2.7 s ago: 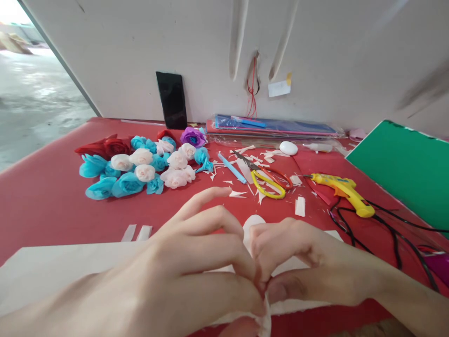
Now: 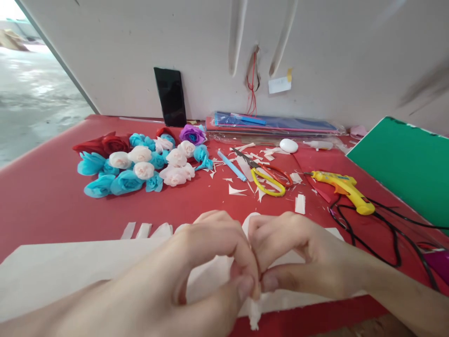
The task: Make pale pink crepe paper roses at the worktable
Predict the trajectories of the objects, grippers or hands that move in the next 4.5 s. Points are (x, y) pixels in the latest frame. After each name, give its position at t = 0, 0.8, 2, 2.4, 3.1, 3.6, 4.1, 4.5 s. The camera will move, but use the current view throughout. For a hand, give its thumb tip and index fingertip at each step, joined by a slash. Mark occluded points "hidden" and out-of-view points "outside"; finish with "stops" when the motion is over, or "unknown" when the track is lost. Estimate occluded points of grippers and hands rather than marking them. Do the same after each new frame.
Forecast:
pale pink paper rosebud on wire stem: (254, 311) (261, 272) (245, 251) (241, 252) (242, 253) (251, 253) (252, 241) (270, 255)
left hand: (224, 277)/(245, 294) (250, 262)/(252, 282) (237, 247)/(245, 259) (227, 248)/(240, 266) (234, 253)/(243, 267) (240, 263)/(252, 265) (243, 247)/(233, 275) (255, 256)/(263, 288)
right hand: (257, 294)/(250, 306) (260, 263)/(242, 275) (249, 256)/(244, 270) (242, 261)/(236, 272) (241, 262)/(241, 270) (247, 263)/(253, 271) (246, 260)/(258, 263) (267, 245)/(272, 246)

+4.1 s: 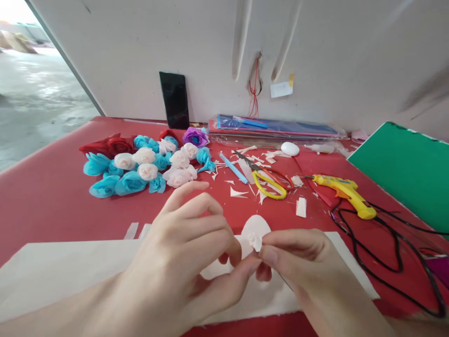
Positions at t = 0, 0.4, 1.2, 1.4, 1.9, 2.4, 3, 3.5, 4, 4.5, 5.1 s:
pale pink paper rosebud on wire stem: (255, 242) (273, 256) (264, 280) (263, 274) (263, 239) (254, 248) (251, 265) (271, 317) (266, 296) (256, 273) (251, 253)
left hand: (245, 248)/(236, 275) (258, 257)/(266, 289) (270, 276)/(267, 290) (267, 268)/(261, 283) (240, 229)/(240, 248) (256, 256)/(258, 259) (262, 274)/(257, 268) unknown
right hand: (249, 261)/(261, 264) (270, 247)/(275, 247) (274, 260)/(258, 268) (274, 254)/(263, 264) (255, 241)/(257, 255) (253, 251)/(252, 258) (249, 267)/(252, 276) (270, 306)/(256, 320) (267, 294)/(267, 305) (258, 282)/(259, 290) (255, 256)/(255, 284)

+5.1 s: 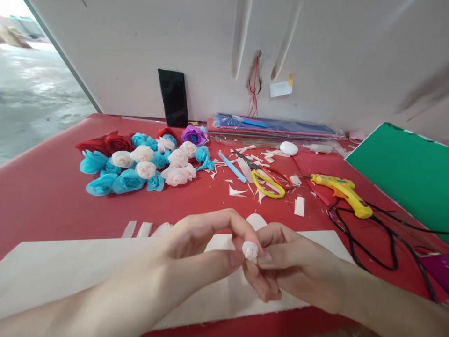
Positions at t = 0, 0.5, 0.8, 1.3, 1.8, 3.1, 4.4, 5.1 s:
pale pink paper rosebud on wire stem: (250, 251) (246, 245) (251, 244) (250, 239) (254, 225) (249, 245) (255, 240) (261, 247)
left hand: (253, 249)/(260, 260) (252, 258)/(253, 257) (253, 258)/(256, 259) (261, 244)/(256, 248) (258, 231)/(247, 242) (195, 263)/(238, 236) (227, 232)/(237, 249) (243, 247)/(256, 255)
right hand: (254, 254)/(254, 281) (250, 251)/(250, 272) (252, 251)/(248, 273) (248, 246)/(251, 265) (253, 230)/(252, 249) (249, 244)/(250, 282) (255, 242)/(255, 266) (260, 248)/(260, 257)

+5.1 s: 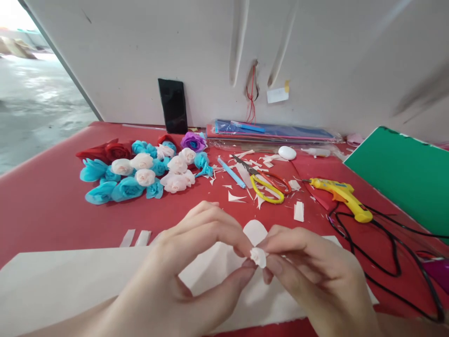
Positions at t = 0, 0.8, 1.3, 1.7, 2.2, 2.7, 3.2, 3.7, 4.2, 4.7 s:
pale pink paper rosebud on wire stem: (258, 256) (246, 258) (258, 303) (258, 279) (253, 276) (246, 265) (236, 265) (227, 310) (226, 307) (224, 306)
pale pink crepe paper petal: (157, 240) (157, 240) (157, 240) (157, 240) (157, 240) (157, 240) (157, 240) (157, 240) (142, 245) (134, 246)
left hand: (241, 256)/(254, 265) (232, 255)/(245, 272) (243, 293)/(252, 312) (253, 272)/(258, 285) (258, 270)/(264, 283) (257, 262)/(261, 280) (191, 215)/(200, 227) (136, 219)/(159, 225) (159, 233)/(165, 238) (154, 228)/(153, 241)
right hand: (258, 257)/(257, 267) (253, 262)/(256, 286) (263, 313)/(255, 317) (258, 287)/(258, 298) (245, 268)/(241, 279) (240, 267)/(244, 266) (237, 271)/(243, 278) (232, 316)/(232, 312) (232, 313)/(232, 311) (230, 311)/(232, 311)

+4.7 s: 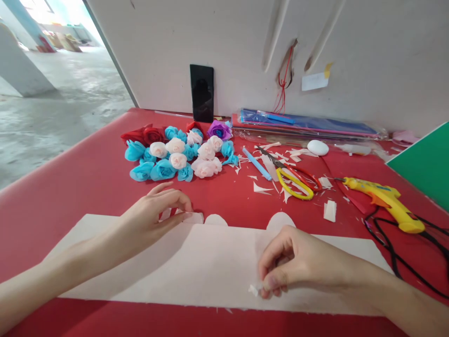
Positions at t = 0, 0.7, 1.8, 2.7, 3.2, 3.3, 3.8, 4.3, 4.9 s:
pale pink paper rosebud on wire stem: (255, 289) (306, 243) (344, 193) (314, 199) (307, 194) (306, 193) (316, 186) (322, 197) (310, 194)
left hand: (189, 207)/(186, 219) (245, 176)/(255, 194) (319, 200)/(366, 208) (320, 202)/(354, 235) (318, 198)/(334, 223) (316, 198)/(330, 222) (311, 191)/(326, 222) (335, 222)/(349, 250) (318, 212)/(341, 246)
right hand: (262, 295)/(262, 296) (301, 241)/(305, 238) (333, 202)/(336, 207) (292, 212)/(302, 210) (289, 204)/(299, 207) (295, 198)/(299, 206) (314, 197)/(312, 205) (333, 217)/(328, 234) (340, 230)/(320, 227)

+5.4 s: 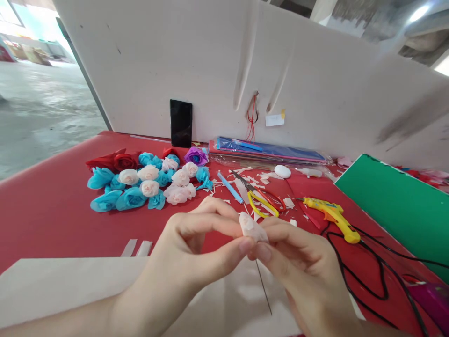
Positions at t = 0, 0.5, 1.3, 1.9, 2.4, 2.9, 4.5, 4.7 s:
pale pink paper rosebud on wire stem: (247, 224) (250, 224) (257, 232) (253, 237) (255, 240) (258, 236) (262, 226) (263, 227)
pale pink crepe paper petal: (255, 230) (256, 227) (261, 233) (255, 238) stops
left hand: (255, 238)/(262, 257) (249, 235)/(257, 252) (244, 218)/(250, 229) (228, 227)/(244, 253) (215, 222)/(244, 249) (225, 208)/(232, 239) unknown
right hand: (248, 244)/(248, 256) (252, 235)/(251, 242) (255, 237)/(259, 255) (254, 254)/(259, 259) (256, 256)/(257, 262) (252, 252)/(257, 258) (252, 241)/(252, 251) (259, 244)/(262, 267)

